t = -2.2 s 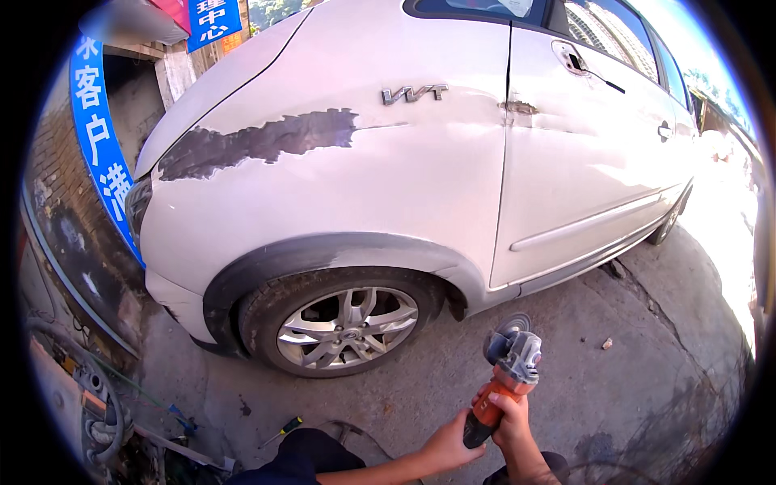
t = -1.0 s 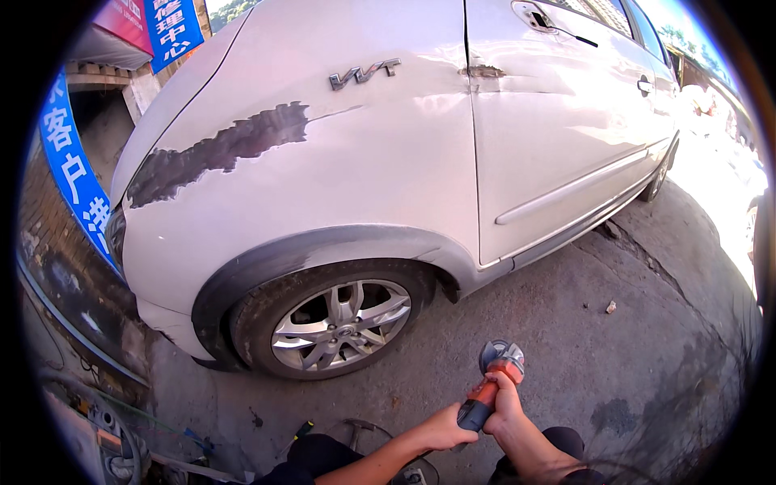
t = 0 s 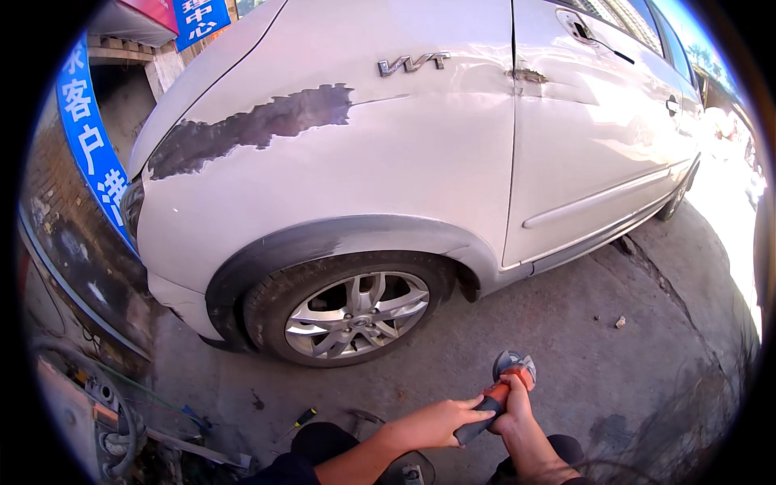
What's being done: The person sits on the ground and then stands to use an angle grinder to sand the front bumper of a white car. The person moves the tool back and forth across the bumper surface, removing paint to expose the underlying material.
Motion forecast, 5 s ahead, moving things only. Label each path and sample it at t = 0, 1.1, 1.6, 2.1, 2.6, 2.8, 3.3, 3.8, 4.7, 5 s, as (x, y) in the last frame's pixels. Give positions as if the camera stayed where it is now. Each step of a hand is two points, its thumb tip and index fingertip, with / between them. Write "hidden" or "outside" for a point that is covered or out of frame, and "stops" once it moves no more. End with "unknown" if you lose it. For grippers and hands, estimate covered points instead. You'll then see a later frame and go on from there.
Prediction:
orange angle grinder: (503, 389) (502, 382) (501, 382) (505, 378) (504, 375) (504, 375) (504, 376) (498, 378) (494, 408) (507, 381)
left hand: (459, 447)/(498, 412) (486, 431)/(489, 406) (486, 431)/(487, 402) (491, 428)/(486, 401) (492, 426)/(487, 400) (492, 426)/(489, 399) (493, 426)/(485, 396) (491, 428)/(482, 398) (479, 426)/(470, 416) (493, 402)/(487, 388)
right hand: (502, 376)/(494, 382) (495, 396)/(487, 372) (495, 397)/(486, 374) (503, 395)/(489, 372) (503, 391)/(489, 370) (502, 393)/(489, 370) (501, 394)/(487, 371) (501, 382)/(480, 372) (459, 459)/(472, 454) (460, 473)/(474, 464)

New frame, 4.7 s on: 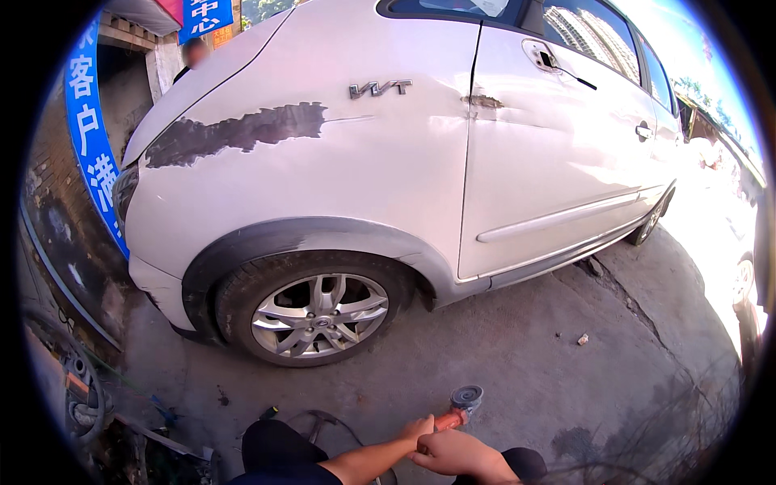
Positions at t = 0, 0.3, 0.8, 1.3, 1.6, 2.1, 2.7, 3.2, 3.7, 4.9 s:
orange angle grinder: (452, 417) (464, 392) (460, 398) (453, 398) stops
left hand: (437, 434)/(428, 424) (451, 412)/(445, 399) (438, 419)/(439, 401) (442, 429)/(442, 398) (444, 422)/(439, 398) (442, 425)/(436, 405) (413, 434)/(416, 420) outside unknown
right hand: (410, 457)/(424, 454) (411, 471)/(426, 465) (402, 467)/(417, 454) (406, 463)/(426, 451) (402, 463)/(419, 452) (402, 464)/(417, 454) (400, 462)/(397, 451) outside (601, 476)/(600, 478) outside

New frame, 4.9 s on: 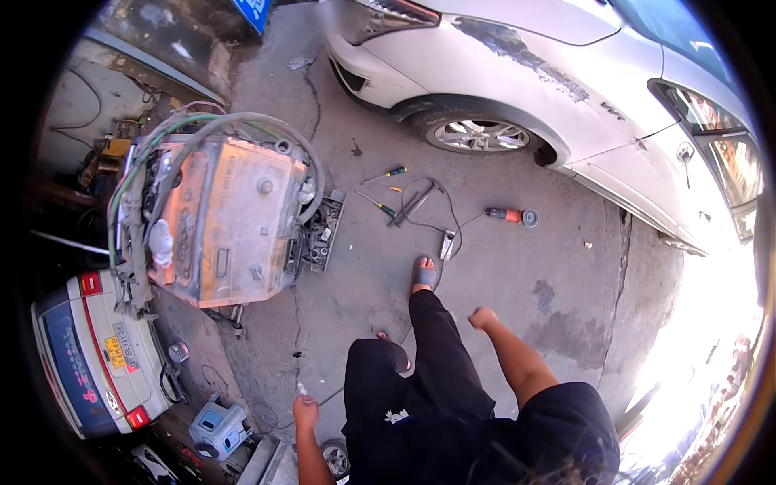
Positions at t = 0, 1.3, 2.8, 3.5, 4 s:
screwdriver with green and yellow handle: (380, 206) (456, 309) (601, 356) (663, 150) (654, 138)
left hand: (313, 403)/(310, 399) (298, 335)/(296, 343) (463, 273)/(454, 269) (468, 256)/(462, 259) (582, 144)/(575, 141)
right hand: (469, 317)/(473, 318) (472, 324)/(458, 308) (594, 359)/(592, 359) (671, 162)/(666, 153) (662, 149)/(660, 145)

